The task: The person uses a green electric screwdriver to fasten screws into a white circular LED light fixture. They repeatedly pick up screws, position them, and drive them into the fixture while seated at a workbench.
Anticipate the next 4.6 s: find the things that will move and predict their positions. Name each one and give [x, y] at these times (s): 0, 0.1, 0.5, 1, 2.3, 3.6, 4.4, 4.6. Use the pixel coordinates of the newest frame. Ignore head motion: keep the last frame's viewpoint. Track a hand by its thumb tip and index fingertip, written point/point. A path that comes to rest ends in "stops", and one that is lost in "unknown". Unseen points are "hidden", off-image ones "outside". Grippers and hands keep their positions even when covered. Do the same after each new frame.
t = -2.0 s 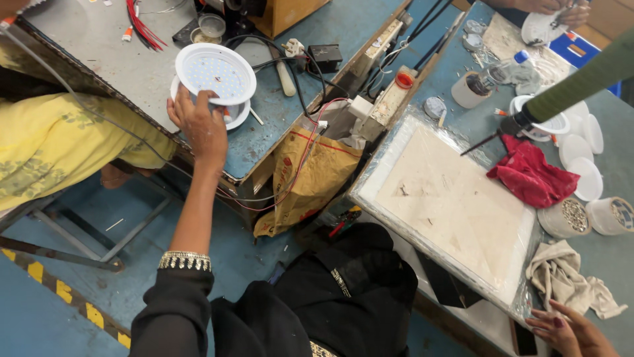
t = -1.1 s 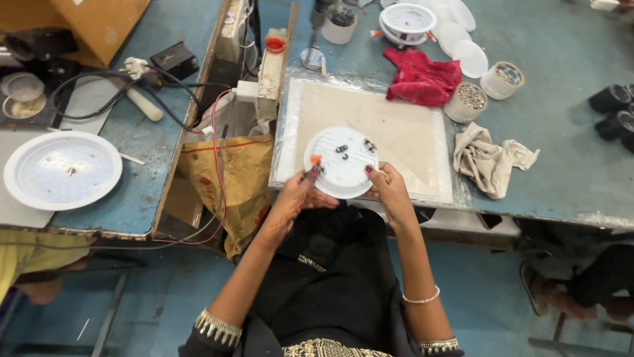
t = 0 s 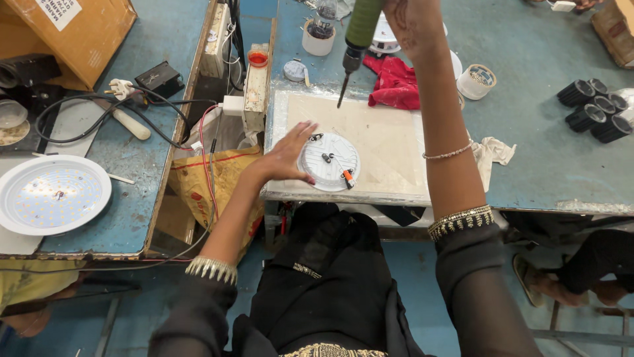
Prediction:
green electric screwdriver: [365, 29] [374, 29] [355, 41] [337, 46] [335, 52] [340, 59] [312, 55] [315, 54]
left hand: [316, 187]/[318, 121] [319, 187]/[329, 130] [337, 191]/[319, 146] [337, 188]/[322, 149] stops

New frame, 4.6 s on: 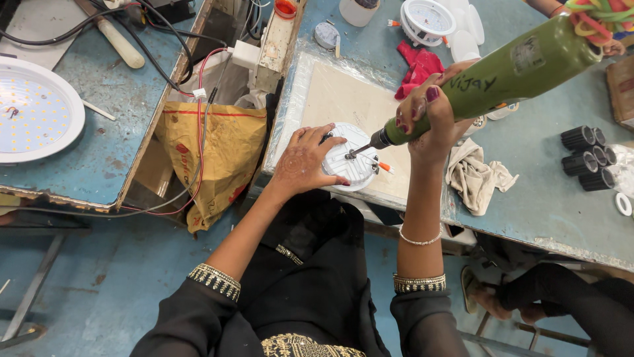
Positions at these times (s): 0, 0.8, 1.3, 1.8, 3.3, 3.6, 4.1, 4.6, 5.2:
green electric screwdriver: [480, 87] [479, 84] [472, 91] [506, 78] [413, 41] [415, 40] [410, 41] [410, 34] [436, 7]
small black plastic cable clamp: [350, 156] [350, 156] [347, 160] [327, 149] [317, 130] stops
left hand: [346, 183]/[343, 139] [345, 183]/[342, 142] [347, 167]/[343, 158] [329, 153]/[328, 143] [315, 132]/[312, 125] stops
right hand: [433, 93]/[447, 78] [429, 87]/[443, 74] [426, 89]/[438, 79] [494, 70]/[485, 62] [434, 45]/[395, 33] [432, 48]/[393, 35] [422, 51]/[388, 39] [423, 42]/[385, 34] outside

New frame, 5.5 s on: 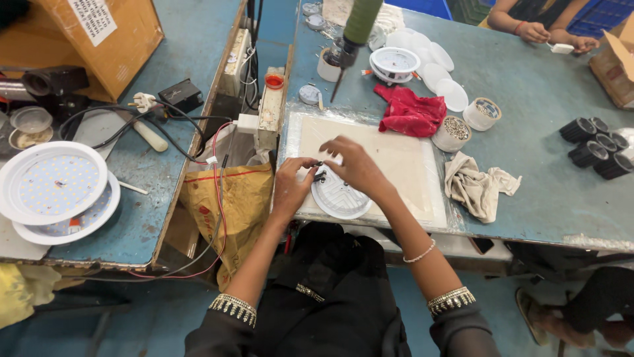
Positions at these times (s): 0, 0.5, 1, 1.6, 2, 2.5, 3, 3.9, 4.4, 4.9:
small black plastic cable clamp: [319, 164] [323, 162] [326, 160] [325, 158] [321, 157] [316, 156] [316, 157] [315, 161] [325, 203] [340, 281]
tape-roll tub of screws: [482, 113] [482, 113] [482, 113] [482, 113] [488, 117] [486, 156] [484, 156] [486, 162] stops
left hand: [316, 169]/[314, 162] [322, 166]/[321, 160] [322, 165]/[322, 159] [321, 164]/[323, 155] [317, 163]/[320, 155] [314, 161]/[314, 153] [313, 162]/[314, 154] [313, 165]/[314, 157] [324, 211]/[324, 205] [334, 287]/[336, 277]
right hand: [326, 164]/[323, 151] [329, 165]/[333, 162] [354, 153]/[356, 147] [483, 131]/[489, 119] [491, 138]/[487, 125] [500, 162]/[493, 155] [487, 163]/[488, 158] [494, 151]/[496, 147] [411, 224]/[405, 222] [349, 284]/[346, 280]

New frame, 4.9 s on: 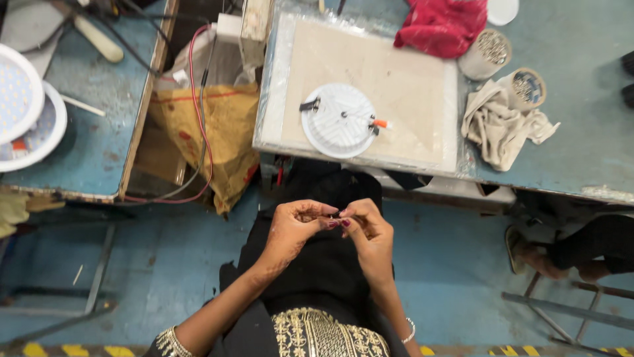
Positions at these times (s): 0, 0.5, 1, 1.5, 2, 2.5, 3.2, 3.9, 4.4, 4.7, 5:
white round LED light fixture: [340, 120] [340, 120] [340, 120] [340, 120] [340, 120] [340, 120] [340, 120] [340, 126] [348, 123] [351, 125] [353, 122]
small black plastic cable clamp: [336, 215] [339, 226] [340, 227] [344, 221] [338, 219] [336, 218] [336, 223] [385, 161] [420, 116] stops
left hand: [329, 221]/[332, 211] [331, 233]/[335, 220] [338, 231]/[339, 221] [341, 227]/[342, 216] [338, 224]/[336, 215] [331, 222]/[328, 219] [329, 227]/[328, 223] [347, 150]/[340, 81] [350, 155]/[340, 80] [351, 159]/[344, 83] [353, 150]/[337, 76]
right hand: [345, 219]/[343, 216] [346, 232]/[345, 229] [351, 227]/[350, 225] [352, 223]/[352, 213] [348, 220]/[351, 217] [345, 222]/[347, 220] [346, 226]/[346, 222] [415, 127]/[420, 119] [373, 121]/[369, 109] [365, 108]/[361, 105] [371, 94]/[373, 103]

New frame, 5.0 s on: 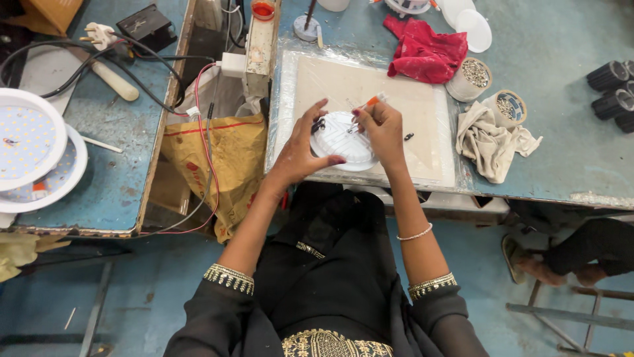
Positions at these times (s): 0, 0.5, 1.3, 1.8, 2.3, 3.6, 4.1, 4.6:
white round LED light fixture: [343, 140] [348, 124] [339, 138] [341, 136] [345, 137] [350, 137] [352, 137] [360, 139]
left hand: [345, 168]/[323, 100] [317, 129]/[316, 112] [342, 167]/[332, 110] [344, 167]/[346, 135] [345, 165]/[350, 146] [341, 166]/[348, 141] [343, 166]/[350, 141] [346, 168]/[354, 144]
right hand: [357, 113]/[359, 121] [348, 97]/[351, 102] [350, 123]/[347, 122] [350, 159]/[346, 145] [367, 181]/[359, 172] [281, 186]/[281, 169] [286, 176]/[288, 168] [279, 181]/[279, 171]

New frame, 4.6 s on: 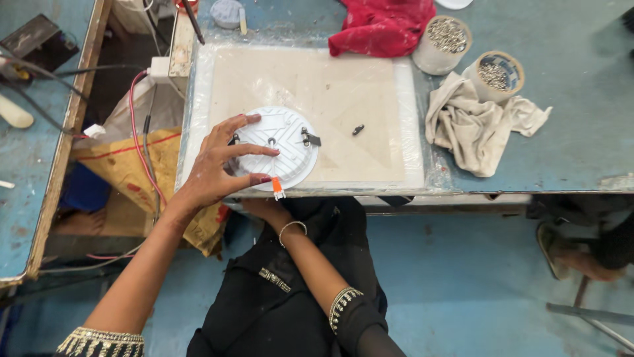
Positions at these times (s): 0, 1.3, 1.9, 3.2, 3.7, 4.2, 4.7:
white round LED light fixture: [273, 148] [267, 148] [267, 149] [240, 158] [263, 155] [268, 148] [222, 157]
left hand: [265, 185]/[272, 154] [265, 188]/[270, 157] [265, 189]/[268, 158] [237, 186]/[239, 162] [254, 188]/[260, 160] [266, 179]/[271, 150] [235, 193]/[231, 165]
right hand: [224, 198]/[226, 186] [247, 200]/[249, 194] [248, 193]/[250, 189] [238, 204]/[236, 185] [262, 235]/[257, 228] outside [354, 153]/[357, 119]

